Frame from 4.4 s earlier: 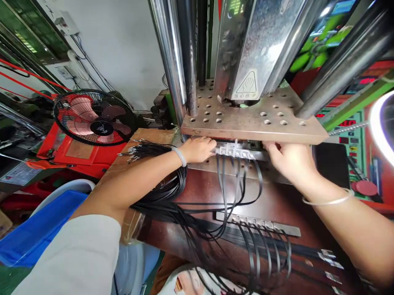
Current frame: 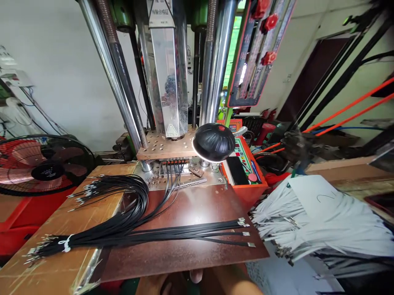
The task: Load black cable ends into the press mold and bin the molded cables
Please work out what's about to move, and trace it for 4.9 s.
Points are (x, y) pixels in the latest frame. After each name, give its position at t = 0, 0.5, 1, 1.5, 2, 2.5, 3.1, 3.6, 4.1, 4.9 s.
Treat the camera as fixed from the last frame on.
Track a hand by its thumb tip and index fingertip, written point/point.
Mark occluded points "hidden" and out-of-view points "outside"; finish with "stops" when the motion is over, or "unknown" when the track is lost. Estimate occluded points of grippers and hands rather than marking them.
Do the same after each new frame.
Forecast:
black cable bundle with white tie: (118, 231) (118, 231) (118, 231) (118, 231) (121, 227) (126, 221) (139, 196) (138, 193) (132, 210) (122, 224)
slotted metal fixture strip: (191, 183) (191, 183) (191, 183) (191, 183) (191, 183) (191, 183) (191, 183) (191, 198) (191, 218) (197, 216)

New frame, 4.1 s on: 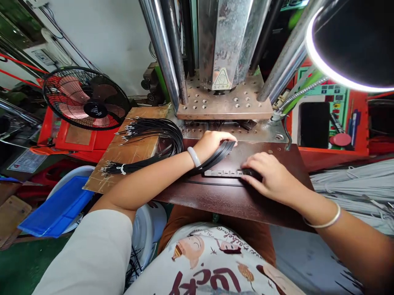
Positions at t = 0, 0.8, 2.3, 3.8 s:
black cable bundle with white tie: (166, 154) (158, 164) stops
slotted metal fixture strip: (229, 173) (238, 172) stops
left hand: (235, 144)/(237, 144) (237, 162)/(239, 158) (234, 179)/(231, 180) (227, 178)/(226, 179)
right hand: (244, 172)/(242, 167) (251, 170)/(244, 170) (250, 173)/(247, 172) (260, 174)/(255, 175)

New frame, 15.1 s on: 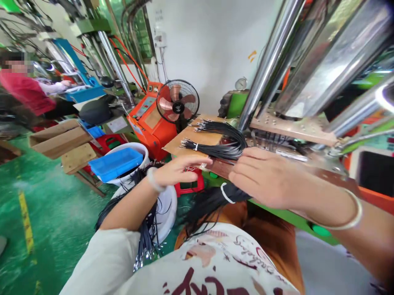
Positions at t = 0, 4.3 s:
thick black cable bundle with white tie: (212, 199) (256, 177)
left hand: (192, 198)/(214, 194) (194, 147)/(194, 146)
right hand: (236, 182)/(235, 187) (317, 195)/(314, 192)

